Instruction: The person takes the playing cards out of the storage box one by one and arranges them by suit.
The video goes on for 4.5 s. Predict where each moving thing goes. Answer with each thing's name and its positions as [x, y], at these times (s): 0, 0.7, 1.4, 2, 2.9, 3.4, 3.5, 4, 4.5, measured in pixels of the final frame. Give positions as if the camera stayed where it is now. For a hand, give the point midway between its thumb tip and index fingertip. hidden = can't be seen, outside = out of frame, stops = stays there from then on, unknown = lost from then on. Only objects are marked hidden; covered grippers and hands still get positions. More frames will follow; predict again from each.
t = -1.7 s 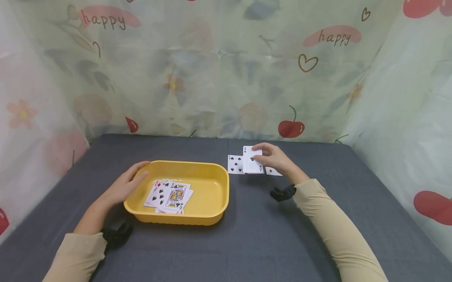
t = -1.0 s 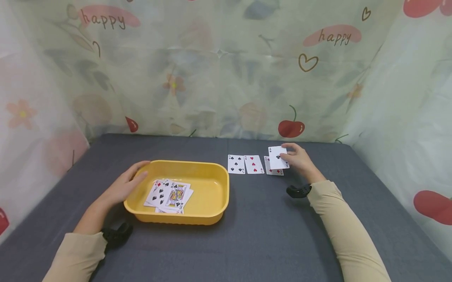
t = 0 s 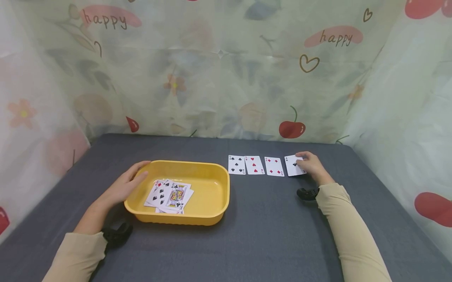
right hand: [294, 158] [296, 160] [277, 151] [234, 149] [181, 168] [174, 180] [174, 182] [174, 187] [174, 189]

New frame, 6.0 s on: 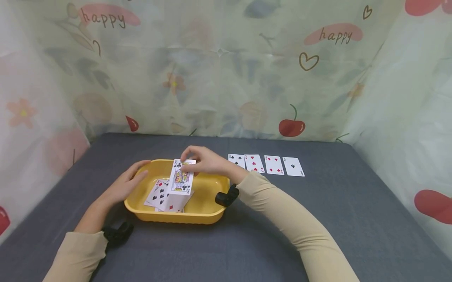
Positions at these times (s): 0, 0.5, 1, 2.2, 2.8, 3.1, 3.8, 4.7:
king of clubs card: [182, 177] [201, 167] [227, 163] [290, 171] [303, 188] stops
right hand: [183, 165] [203, 158] [228, 153] [289, 159] [298, 176] [296, 177] [294, 167] [236, 157]

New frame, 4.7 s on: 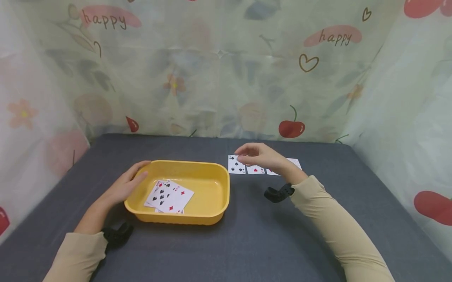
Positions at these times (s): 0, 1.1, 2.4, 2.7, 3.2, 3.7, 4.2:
two of diamonds card: [177, 200] [177, 200] [178, 203] [179, 202] [181, 191] [191, 182] [205, 175]
right hand: [237, 158] [175, 180] [180, 197] [181, 192] [185, 181] [194, 173] [209, 167]

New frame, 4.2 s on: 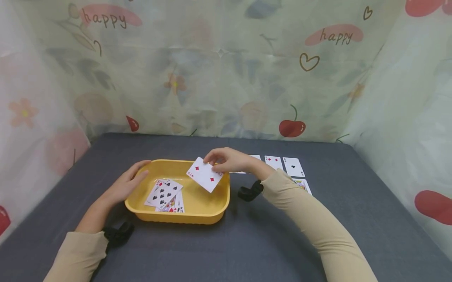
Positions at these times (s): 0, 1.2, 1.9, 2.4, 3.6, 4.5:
two of diamonds card: [205, 174] [254, 167] [277, 176] [281, 185] stops
right hand: [209, 166] [257, 162] [279, 170] [283, 178] [280, 172] [220, 163]

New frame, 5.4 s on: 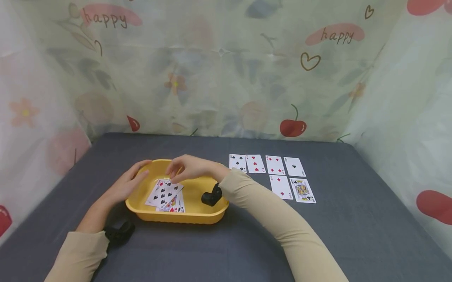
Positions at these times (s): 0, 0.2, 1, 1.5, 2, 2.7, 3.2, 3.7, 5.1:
eight of spades card: [166, 193] [166, 193] [166, 198] [172, 200] [173, 190] [181, 180] [191, 175] [203, 169] [244, 178]
right hand: [172, 177] [166, 183] [168, 193] [172, 190] [177, 179] [185, 169] [195, 164] [208, 158] [249, 172]

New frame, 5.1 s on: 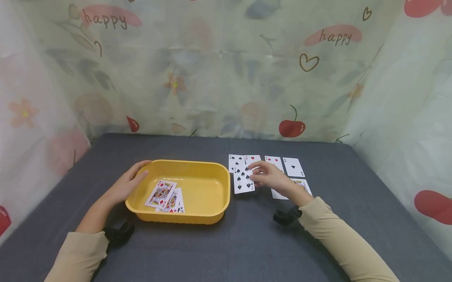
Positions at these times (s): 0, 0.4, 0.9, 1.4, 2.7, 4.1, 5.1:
eight of spades card: [244, 179] [240, 184] stops
right hand: [248, 172] [245, 178] [245, 180] [250, 172] [186, 166] [165, 183] [165, 189]

